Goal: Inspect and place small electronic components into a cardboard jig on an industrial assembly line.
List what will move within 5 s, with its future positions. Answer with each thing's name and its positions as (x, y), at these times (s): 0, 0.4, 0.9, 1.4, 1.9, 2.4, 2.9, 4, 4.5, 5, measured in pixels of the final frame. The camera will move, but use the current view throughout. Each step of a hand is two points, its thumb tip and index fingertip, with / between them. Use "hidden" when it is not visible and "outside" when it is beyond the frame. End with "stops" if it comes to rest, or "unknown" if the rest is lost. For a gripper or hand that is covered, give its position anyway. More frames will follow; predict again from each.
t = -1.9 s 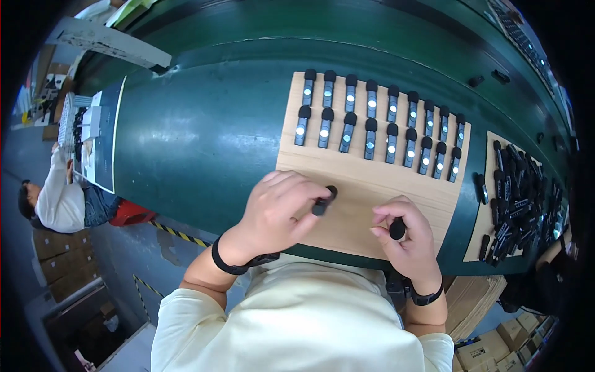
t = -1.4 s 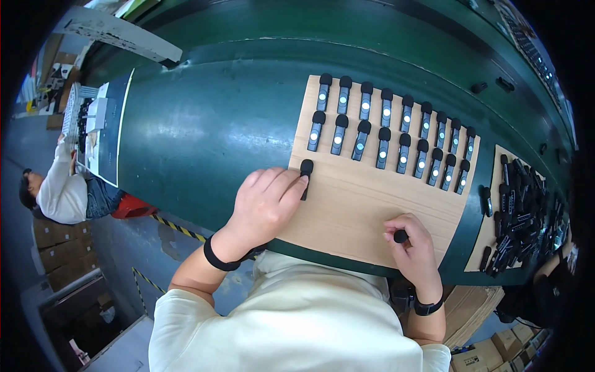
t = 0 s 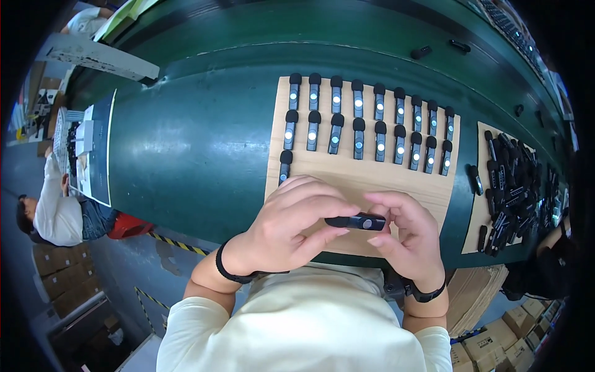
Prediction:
black clip-on microphone: (356, 221) (352, 219) (353, 224) (350, 224) (348, 220) (351, 217) (318, 185) (308, 172) stops
black clip-on microphone: (421, 52) (421, 52) (421, 52) (421, 52) (421, 52) (421, 52) (421, 52) (421, 52) (287, 34) (293, 46)
black clip-on microphone: (459, 46) (459, 46) (459, 46) (459, 46) (459, 46) (459, 46) (459, 46) (459, 46) (340, 5) outside
left hand: (345, 232)/(351, 205) (337, 230)/(345, 204) (337, 231)/(346, 212) (345, 233)/(348, 211) (346, 229)/(355, 208) (346, 229)/(355, 206) (283, 210)/(278, 188) (223, 84)/(223, 84) (278, 39)/(272, 36) (277, 56)/(275, 52)
right hand: (363, 236)/(365, 204) (360, 230)/(367, 210) (357, 231)/(368, 208) (357, 231)/(363, 211) (368, 227)/(370, 204) (368, 225)/(370, 204) (331, 206)/(329, 189) (405, 77)/(398, 60) (358, 14)/(348, 3) (329, 16)/(326, 8)

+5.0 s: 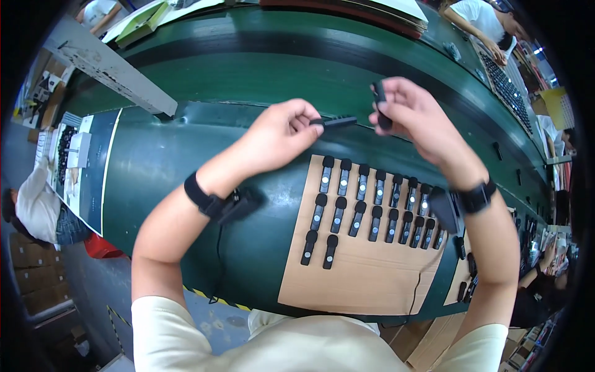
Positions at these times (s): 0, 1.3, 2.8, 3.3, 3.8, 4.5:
black clip-on microphone: (333, 123) (375, 296) (349, 261) (355, 253) stops
black clip-on microphone: (381, 104) (410, 301) (345, 288) (366, 280) (388, 292) (391, 296)
left hand: (317, 132)/(314, 125) (369, 301)/(377, 284) (296, 257)/(296, 238) (296, 260)/(298, 243) (363, 293)/(376, 272) (375, 299)/(386, 285)
right hand: (379, 106)/(374, 91) (375, 300)/(388, 286) (347, 283)/(347, 272) (354, 281)/(364, 270) (376, 301)/(393, 282) (384, 298)/(397, 286)

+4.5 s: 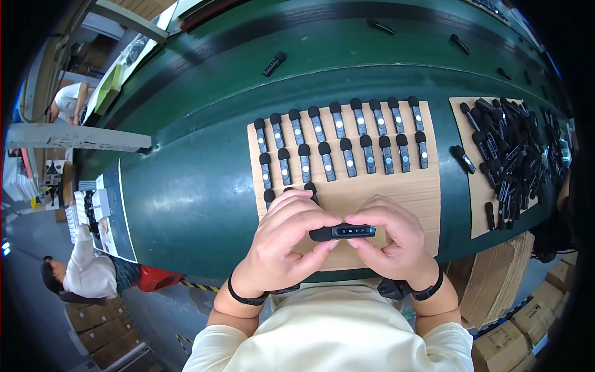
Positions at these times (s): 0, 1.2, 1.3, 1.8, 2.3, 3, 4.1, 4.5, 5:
black clip-on microphone: (342, 232) (341, 208) (341, 205) (338, 200) (329, 197) stops
black clip-on microphone: (274, 64) (274, 64) (274, 64) (228, 80) (264, 137) (327, 223) (336, 224) (355, 208) (351, 194)
left hand: (333, 241)/(334, 221) (217, 182)/(210, 173) (206, 160)/(201, 154) (223, 87)/(216, 86) (259, 150)/(251, 133) (331, 231)/(320, 214) (326, 235)/(322, 214) (231, 165)/(225, 151) (225, 80)/(224, 75)
right hand: (350, 239)/(349, 218) (351, 232)/(345, 223) (350, 229)/(344, 221) (355, 231)/(347, 217) (359, 219)/(358, 190) (343, 228)/(346, 201) (352, 234)/(351, 216) (370, 228)/(366, 220) (374, 223)/(368, 210)

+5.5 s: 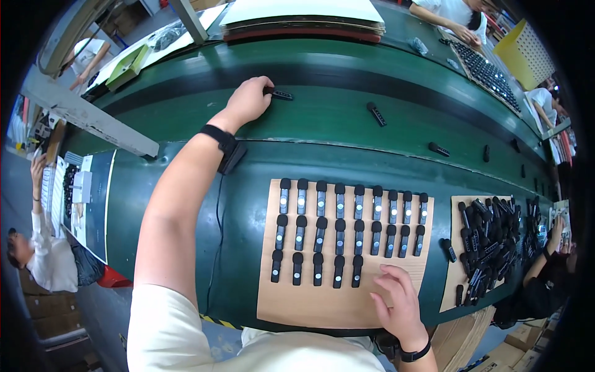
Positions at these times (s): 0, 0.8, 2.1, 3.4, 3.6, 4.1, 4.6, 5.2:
black clip-on microphone: (278, 93) (363, 305) (374, 285) (378, 288) stops
black clip-on microphone: (377, 113) (377, 113) (377, 113) (348, 213) (374, 313) (382, 353) (382, 335) (401, 283)
left hand: (270, 96)/(271, 87) (335, 299)/(345, 282) (243, 132)/(244, 134) (315, 202)/(317, 187) (326, 286)/(332, 267) (330, 313)/(341, 298) (330, 291)/(344, 288) (264, 146)/(264, 143)
right hand: (375, 297)/(380, 282) (347, 299)/(358, 281) (370, 300)/(373, 283) (389, 292)/(403, 270) (365, 296)/(381, 269) (348, 312)/(361, 299) (362, 305)/(367, 291) (385, 280)/(395, 275)

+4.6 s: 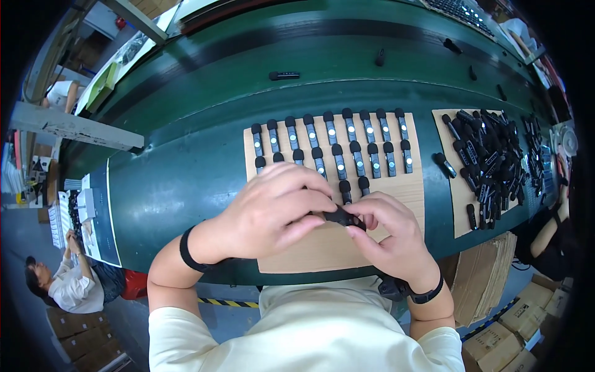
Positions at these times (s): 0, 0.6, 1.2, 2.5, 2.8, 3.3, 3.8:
black clip-on microphone: (344, 218) (387, 190) (369, 184) stops
black clip-on microphone: (284, 75) (284, 75) (248, 82) (323, 228) (324, 224) (325, 222) (327, 220)
left hand: (311, 215)/(322, 205) (228, 105)/(228, 102) (246, 90)/(244, 79) (310, 236)/(318, 214) (318, 235)/(324, 208) (325, 231)/(333, 209) (324, 231)/(335, 210)
right hand: (355, 229)/(354, 210) (384, 208)/(393, 201) (394, 212)/(401, 198) (341, 240)/(347, 215) (342, 236)/(349, 211) (347, 237)/(349, 212) (348, 232)/(349, 210)

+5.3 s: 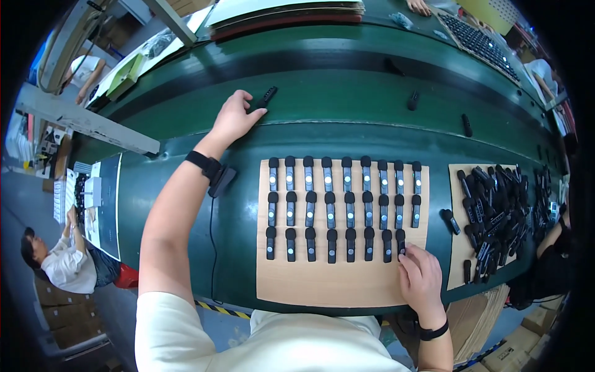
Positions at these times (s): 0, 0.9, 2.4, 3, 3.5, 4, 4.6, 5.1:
black clip-on microphone: (266, 99) (338, 285) (412, 256) (415, 243) (414, 243) (414, 243) (414, 243) hidden
black clip-on microphone: (393, 67) (393, 67) (393, 67) (393, 67) (393, 67) (294, 55) (357, 95) (443, 270)
black clip-on microphone: (413, 100) (413, 100) (413, 100) (413, 100) (413, 100) (413, 100) (341, 94) (454, 286)
black clip-on microphone: (467, 125) (467, 125) (467, 125) (467, 125) (467, 125) (382, 107) (486, 199) (454, 305)
left hand: (255, 109)/(248, 103) (321, 280)/(333, 261) (231, 179)/(231, 173) (236, 124)/(235, 122) (292, 70)/(301, 55) (297, 71)/(298, 61) (305, 97)/(296, 88) (437, 284)/(433, 268)
right hand: (406, 266)/(405, 258) (343, 283)/(357, 264) (413, 275)/(415, 267) (419, 260)/(421, 249) (426, 140)/(417, 122) (400, 115)/(393, 106) (473, 203)/(479, 191) (435, 298)/(443, 292)

